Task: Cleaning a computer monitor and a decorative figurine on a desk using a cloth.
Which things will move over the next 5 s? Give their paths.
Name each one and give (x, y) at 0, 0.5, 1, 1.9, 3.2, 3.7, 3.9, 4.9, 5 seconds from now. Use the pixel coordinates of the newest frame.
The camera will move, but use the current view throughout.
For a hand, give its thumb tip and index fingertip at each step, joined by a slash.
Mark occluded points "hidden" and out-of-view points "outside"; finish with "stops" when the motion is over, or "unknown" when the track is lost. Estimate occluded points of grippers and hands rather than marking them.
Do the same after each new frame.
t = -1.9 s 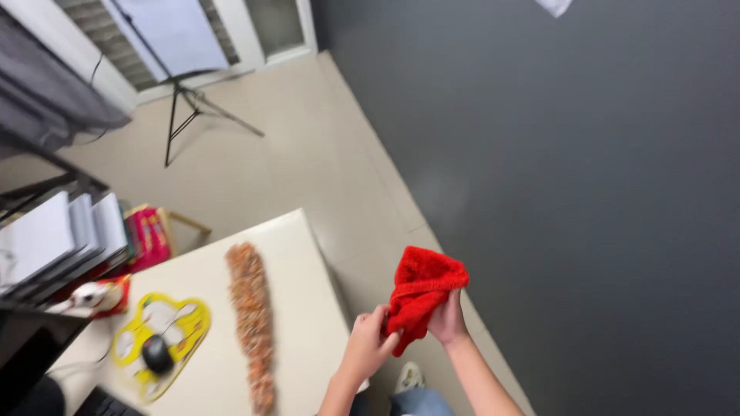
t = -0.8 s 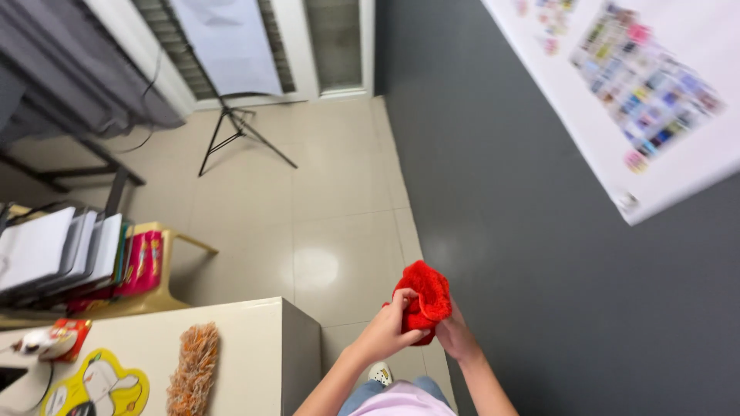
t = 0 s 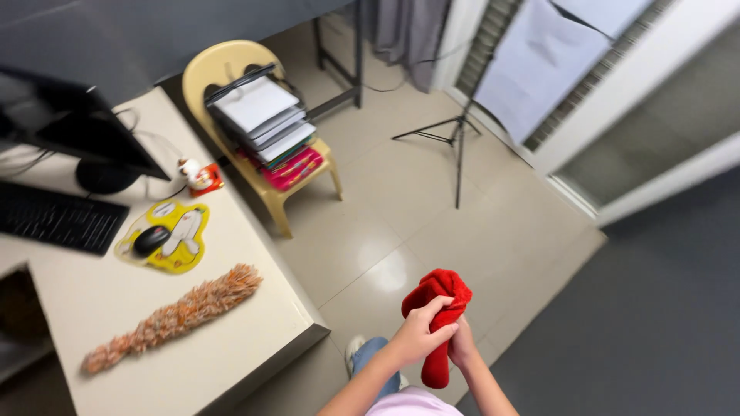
red cloth: (439, 303) (369, 196) (306, 123) (248, 129) (233, 140) (224, 140) (226, 132) (218, 129) (226, 133)
white lucky cat figurine on red base: (200, 177) (200, 177) (200, 177) (219, 152) (193, 129) (206, 134) (181, 119) (199, 121) (210, 126)
left hand: (454, 326)/(452, 301) (395, 213)/(387, 184) (252, 158)/(240, 157) (222, 147)/(212, 162) (214, 127)/(188, 125) (227, 137)/(204, 128) (205, 121)/(169, 112) (223, 124)/(198, 109) (232, 131)/(210, 113)
right hand: (457, 304)/(438, 296) (376, 205)/(368, 204) (296, 125)/(286, 129) (243, 129)/(234, 134) (229, 143)/(219, 141) (229, 145)/(222, 146) (224, 142)/(216, 141) (221, 132)/(207, 135) (226, 136)/(216, 142)

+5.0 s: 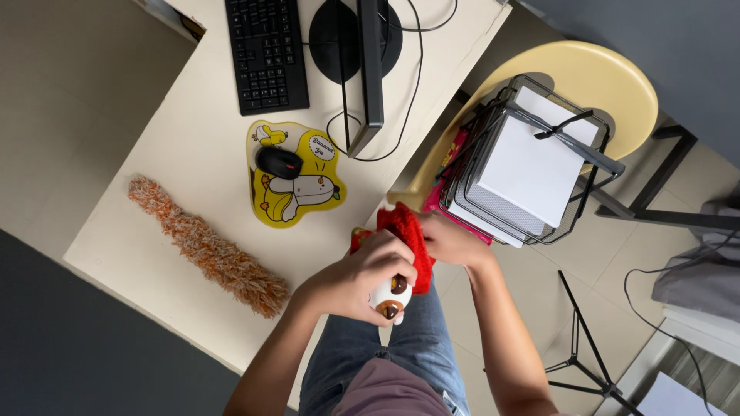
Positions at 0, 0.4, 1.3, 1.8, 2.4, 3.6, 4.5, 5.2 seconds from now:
red cloth: (408, 239) (409, 250) (421, 225) (424, 254) (431, 202) (423, 222) (434, 215) (420, 231)
white lucky cat figurine on red base: (386, 283) (379, 271) (386, 262) (385, 244) (373, 228) (384, 234) (390, 218) (385, 219)
left hand: (395, 316)/(407, 279) (390, 309)/(403, 266) (387, 310)/(394, 283) (391, 288)/(388, 197) (379, 237)/(367, 197) (371, 246)/(366, 194) (379, 250)/(369, 203) (369, 246)/(354, 213)
right hand: (404, 244)/(390, 231) (399, 262)/(386, 247) (407, 237)/(407, 200) (407, 231)/(400, 212) (420, 245)/(438, 192) (403, 230)/(406, 199) (413, 217)/(423, 187) (377, 250)/(419, 176)

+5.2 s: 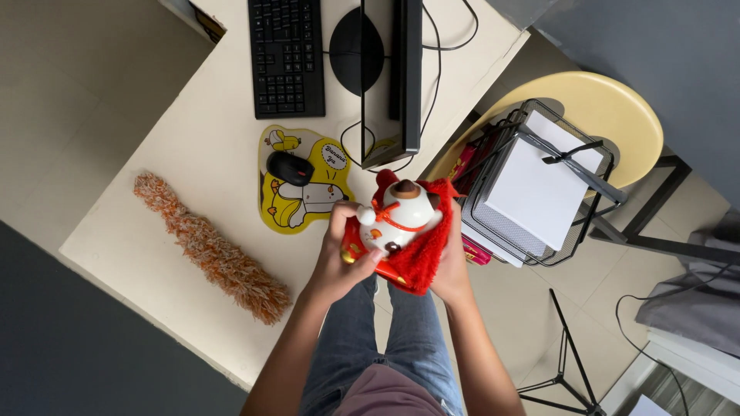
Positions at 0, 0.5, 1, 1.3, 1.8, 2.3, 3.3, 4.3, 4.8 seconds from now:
red cloth: (430, 240) (434, 238) (432, 195) (423, 230) (436, 232) (436, 253) (428, 265) (417, 268) (422, 272)
white lucky cat figurine on red base: (395, 226) (392, 227) (378, 230) (388, 235) (392, 245) (389, 253) (379, 253) (377, 266) (377, 261)
left hand: (378, 252)/(364, 217) (392, 260)/(349, 202) (411, 262)/(350, 215) (416, 269)/(368, 220) (400, 278)/(367, 219) (391, 279)/(372, 218) (350, 237)/(389, 214) (367, 238)/(398, 230) (364, 238)/(389, 233)
right hand: (386, 256)/(432, 186) (399, 237)/(422, 189) (386, 253)/(432, 184) (394, 243)/(432, 192) (423, 256)/(428, 203) (407, 271)/(424, 221) (391, 286)/(396, 220) (401, 294)/(401, 242) (405, 284)/(403, 232)

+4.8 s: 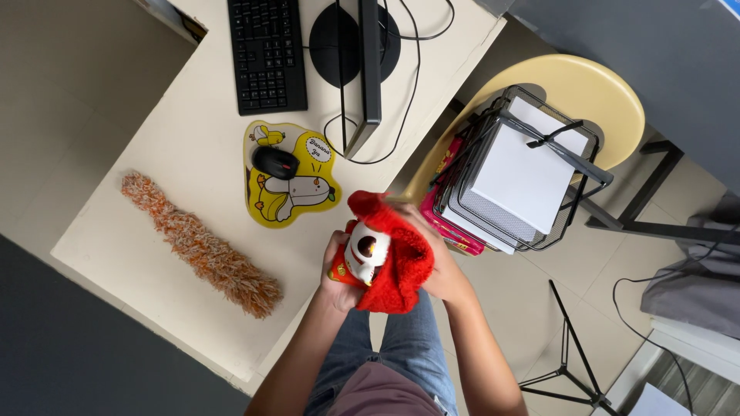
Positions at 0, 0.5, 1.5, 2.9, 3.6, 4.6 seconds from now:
red cloth: (399, 257) (391, 250) (376, 230) (384, 217) (399, 192) (383, 187)
white lucky cat figurine on red base: (361, 253) (355, 254) (342, 244) (346, 223) (377, 182) (337, 198)
left hand: (346, 232)/(371, 224) (343, 228)/(369, 219) (321, 225)/(348, 220) (326, 208)/(348, 202) (367, 192)/(364, 162) (352, 215)/(320, 181)
right hand: (382, 270)/(378, 219) (369, 276)/(371, 222) (350, 275)/(364, 219) (380, 249)/(381, 201) (391, 192)/(402, 163) (374, 178)/(371, 175)

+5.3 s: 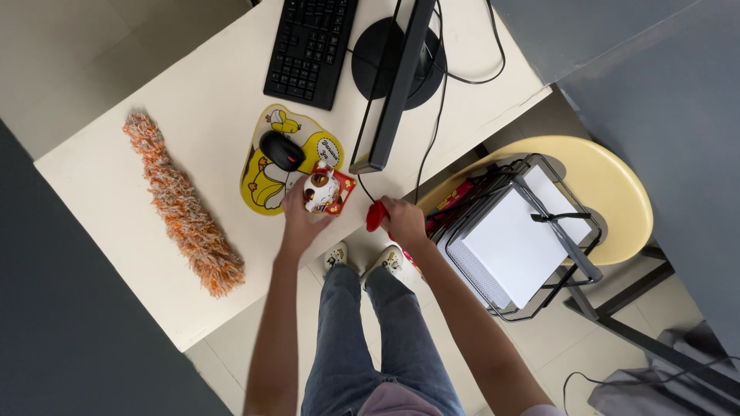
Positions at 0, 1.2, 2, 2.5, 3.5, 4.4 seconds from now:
red cloth: (378, 216) (402, 186) (456, 220) (490, 186) (482, 145) (469, 109)
thin black cable: (416, 196) (421, 183) (435, 210) (476, 191) (455, 185) (466, 181)
left hand: (333, 219)/(306, 177) (394, 197)/(393, 195) (379, 178)/(387, 178) (471, 187)/(468, 180) (441, 210)/(441, 204) (477, 158)/(465, 159)
right hand: (382, 216)/(381, 202) (395, 175)/(391, 174) (475, 231)/(467, 215) (488, 200)/(497, 191) (501, 123)/(495, 119) (485, 67)/(476, 60)

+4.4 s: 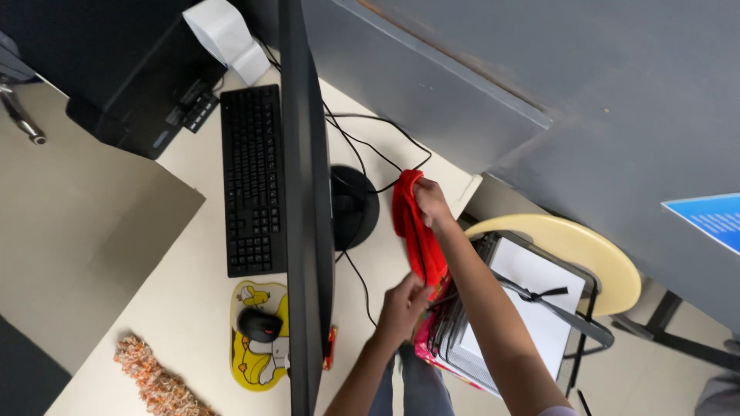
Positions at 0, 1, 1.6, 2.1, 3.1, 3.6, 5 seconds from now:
red cloth: (416, 228) (414, 226) (396, 199) (371, 174) (315, 83) (302, 123) (317, 373)
thin black cable: (434, 303) (425, 251) (409, 237) (422, 306) stops
left hand: (430, 290)/(420, 293) (386, 204)/(396, 212) (373, 202)/(377, 214) (371, 270)/(365, 249) (297, 330)/(294, 266) (311, 322)/(279, 265) (228, 373)/(271, 291)
right hand: (416, 189)/(407, 183) (393, 184)/(382, 179) (380, 145)/(382, 145) (378, 218)/(372, 178) (291, 47)/(278, 8) (299, 141)/(279, 110) (306, 396)/(291, 362)

